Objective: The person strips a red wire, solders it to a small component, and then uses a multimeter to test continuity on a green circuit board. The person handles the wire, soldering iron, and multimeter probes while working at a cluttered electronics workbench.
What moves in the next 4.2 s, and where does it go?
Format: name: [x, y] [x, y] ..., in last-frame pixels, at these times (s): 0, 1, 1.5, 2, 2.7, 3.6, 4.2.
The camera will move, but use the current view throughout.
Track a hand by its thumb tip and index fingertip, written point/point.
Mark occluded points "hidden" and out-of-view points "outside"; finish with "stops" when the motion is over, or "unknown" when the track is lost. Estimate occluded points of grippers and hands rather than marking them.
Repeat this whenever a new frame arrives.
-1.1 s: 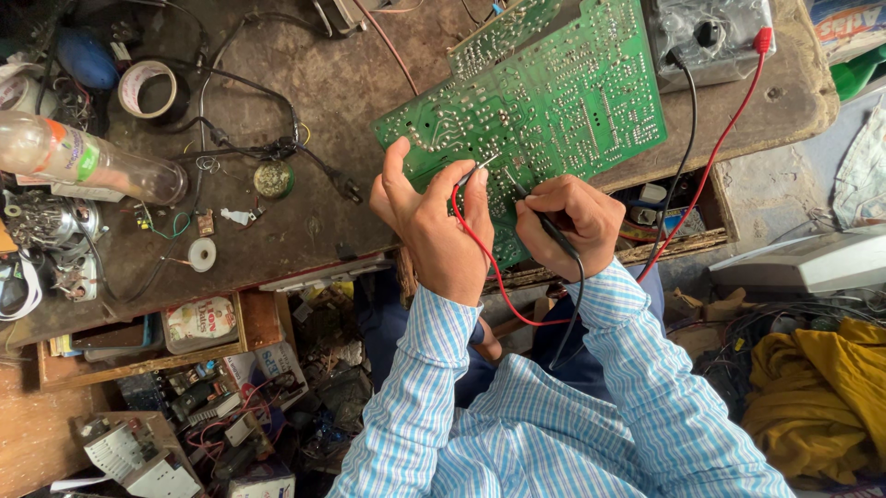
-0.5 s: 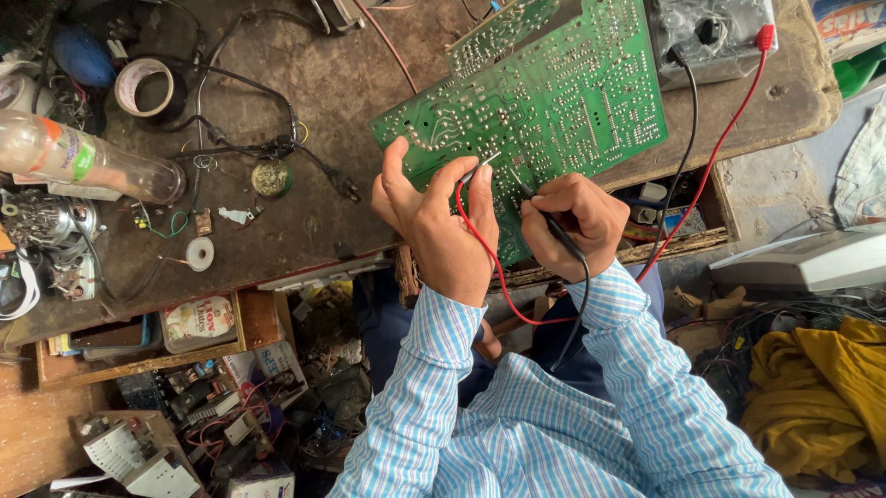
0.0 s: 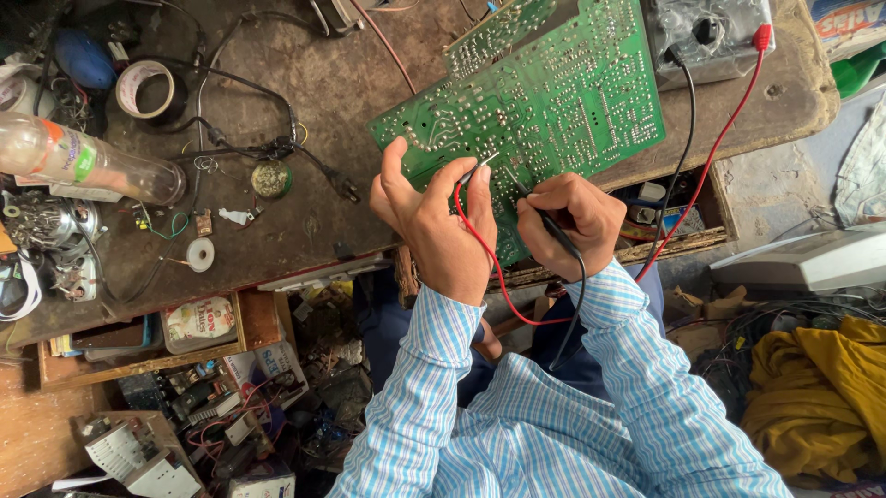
red-lead multimeter probe: [472, 172] [433, 162] [462, 125] [465, 128] [468, 128] [472, 128] [476, 129]
black multimeter probe: [545, 220] [577, 231] [537, 165] [535, 165] [537, 167] stops
left hand: [486, 173]/[473, 165] [446, 163]/[428, 154] [476, 124]/[461, 111] [477, 127]/[463, 119] stops
right hand: [522, 202]/[541, 203] [562, 233]/[568, 215] [531, 164]/[538, 156] [525, 158]/[533, 143] [528, 160]/[532, 147] stops

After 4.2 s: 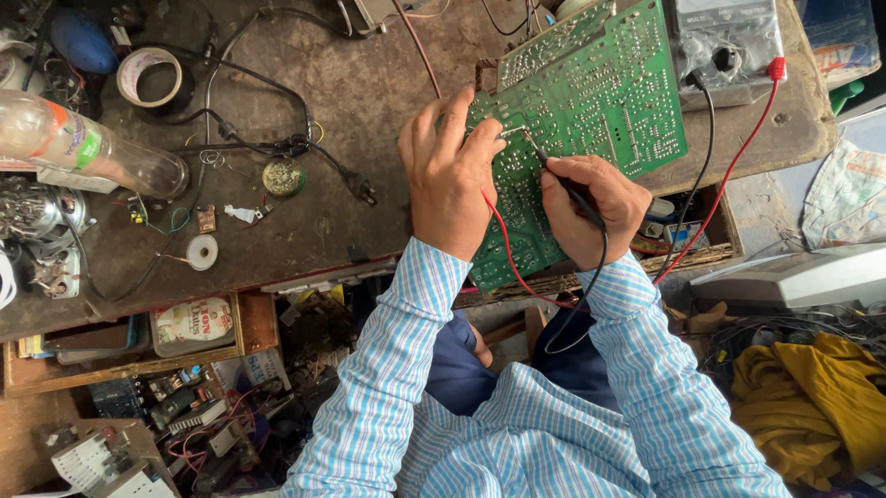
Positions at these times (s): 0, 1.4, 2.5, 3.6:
red-lead multimeter probe: [498, 137] [487, 143] [489, 149] [491, 153]
left hand: [499, 140]/[490, 128] [494, 142]/[483, 134] [499, 148]/[490, 144] [501, 153]/[488, 150]

